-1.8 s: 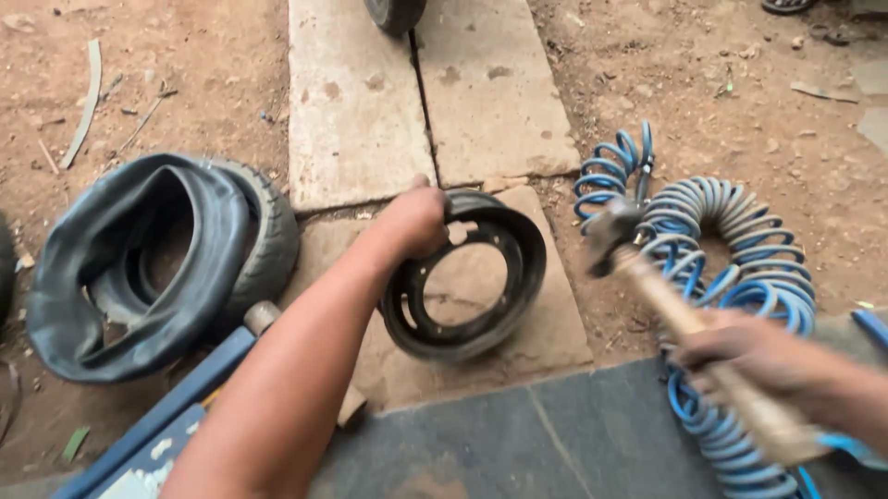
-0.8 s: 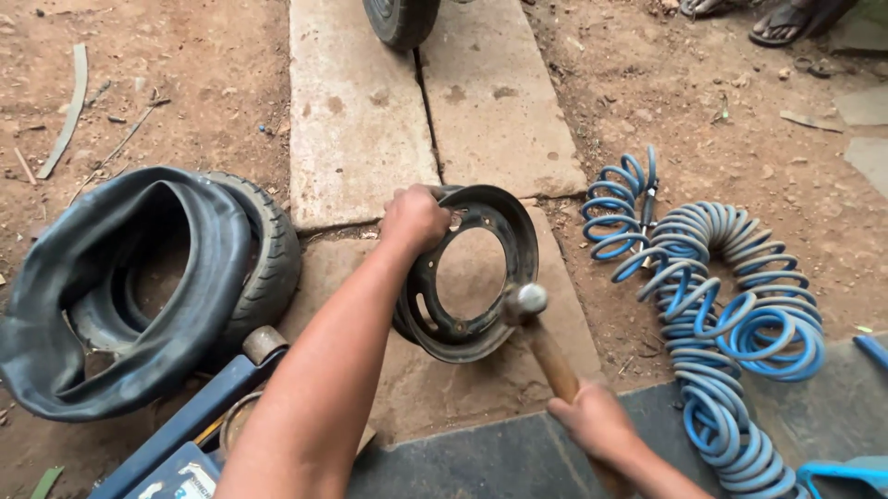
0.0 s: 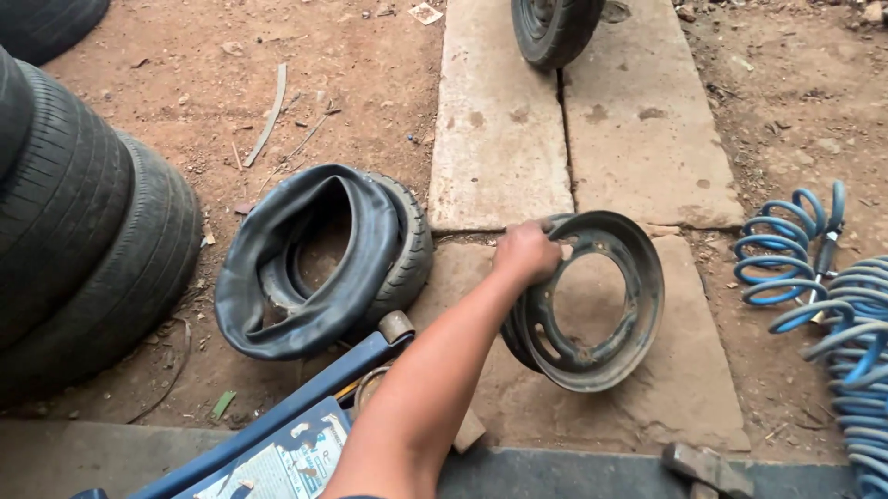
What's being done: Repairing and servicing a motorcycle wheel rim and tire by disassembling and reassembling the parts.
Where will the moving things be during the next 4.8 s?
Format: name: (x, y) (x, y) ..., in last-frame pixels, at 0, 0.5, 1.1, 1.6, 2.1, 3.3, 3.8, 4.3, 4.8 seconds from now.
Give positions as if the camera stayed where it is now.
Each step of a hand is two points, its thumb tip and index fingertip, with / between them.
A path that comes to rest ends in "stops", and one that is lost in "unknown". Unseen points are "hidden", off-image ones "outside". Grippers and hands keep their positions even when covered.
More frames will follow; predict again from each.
black steel wheel rim: (586, 301) (630, 280) (739, 326) (847, 351) (581, 297) (523, 270) (510, 267) (513, 280) (513, 279)
wooden-handled hammer: (705, 480) (700, 467) (700, 467) (700, 467) (700, 467) (700, 467) outside (651, 460) (599, 404)
black scooter tire: (344, 252) (344, 252) (392, 218) (549, 299) (548, 314) (581, 363) (567, 357) stops
black rubber inner tube: (308, 261) (308, 261) (342, 212) (443, 238) (359, 240) stops
left hand: (555, 246)/(550, 226) (424, 253)/(409, 239) (412, 285)/(411, 261) (510, 314)/(513, 293) (557, 237)/(538, 218) (495, 218)/(513, 196) (485, 207)/(491, 192) (472, 215)/(467, 214) (471, 217)/(468, 217)
right hand: (622, 465)/(658, 412) (610, 341)/(613, 297) (753, 375)/(731, 337) (866, 386)/(826, 355) (496, 337)/(541, 296) (627, 436)/(649, 470) outside unknown

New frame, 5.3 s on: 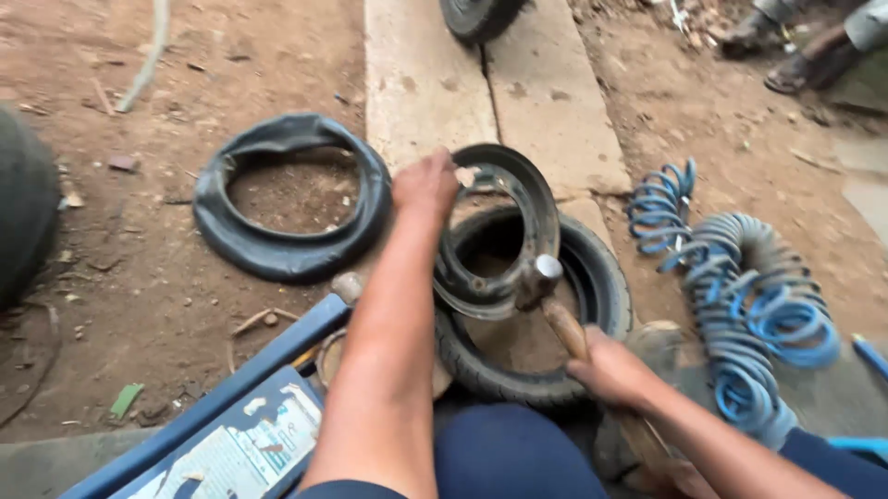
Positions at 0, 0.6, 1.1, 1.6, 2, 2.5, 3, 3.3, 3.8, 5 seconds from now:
black steel wheel rim: (490, 231) (492, 237) (489, 240) (508, 249) (504, 240) (508, 241) (514, 237) (490, 243) (515, 243) (533, 228)
wooden-handled hammer: (572, 337) (579, 322) (772, 229) (575, 338) (626, 355) (589, 327) (572, 351) (565, 361) (607, 340) (652, 366)
left hand: (453, 167)/(445, 170) (444, 178)/(433, 182) (442, 177)/(432, 183) (494, 186)/(489, 184) (467, 169)/(461, 168) (470, 166)/(454, 174) (465, 166)/(459, 172) (473, 178)/(464, 175) (484, 173)/(470, 174) (459, 161)/(452, 157)
right hand: (570, 367)/(586, 346) (581, 363)/(592, 346) (651, 397)/(652, 381) (601, 386)/(606, 363) (638, 426)/(641, 382) (602, 387)/(604, 357) unknown

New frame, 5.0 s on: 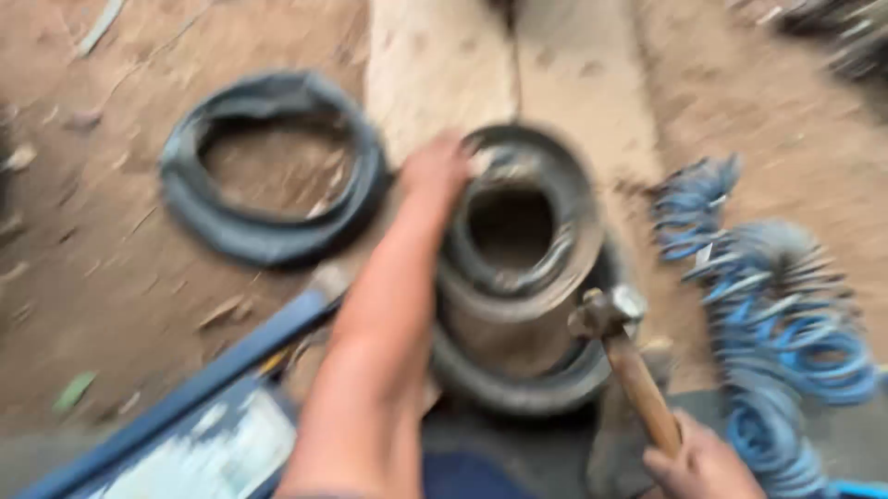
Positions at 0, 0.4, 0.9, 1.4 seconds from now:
black steel wheel rim: (518, 222) (485, 227) (483, 225) (493, 212)
wooden-handled hammer: (635, 381) (738, 393) (704, 462) hidden
left hand: (440, 142)/(433, 136) (439, 152)/(417, 154) (492, 212)/(475, 190) (550, 189)/(508, 205)
right hand: (625, 453)/(638, 419) (767, 451)/(772, 442) (756, 477)/(748, 454) (881, 445)/(862, 405)

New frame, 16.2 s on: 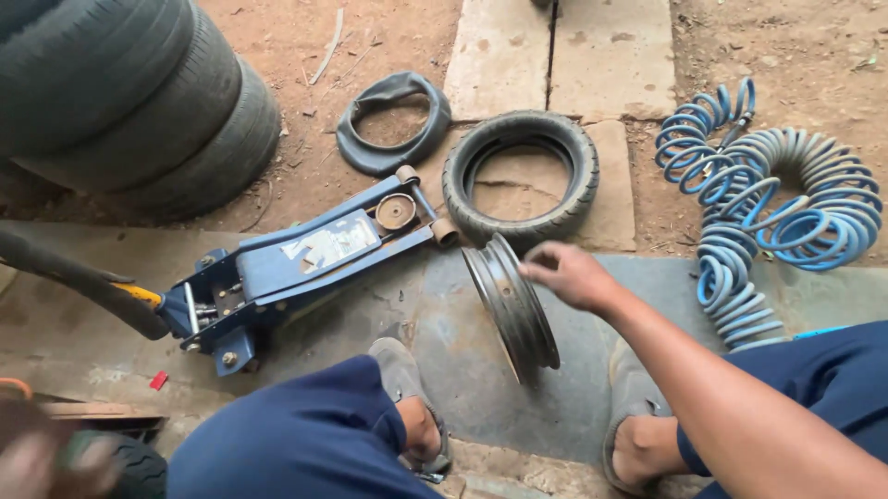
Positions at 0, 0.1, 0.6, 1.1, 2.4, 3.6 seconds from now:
black steel wheel rim: (511, 308) (511, 308) (515, 289) (510, 284) (511, 292) (526, 308)
small piece of sandpaper: hidden (203, 240) (538, 277) (522, 274) hidden hidden
right hand: (521, 284)/(527, 279) (517, 239)/(508, 244) (524, 281)/(527, 275) (514, 273)/(517, 274) (511, 259)/(512, 256) (491, 251)/(498, 252)

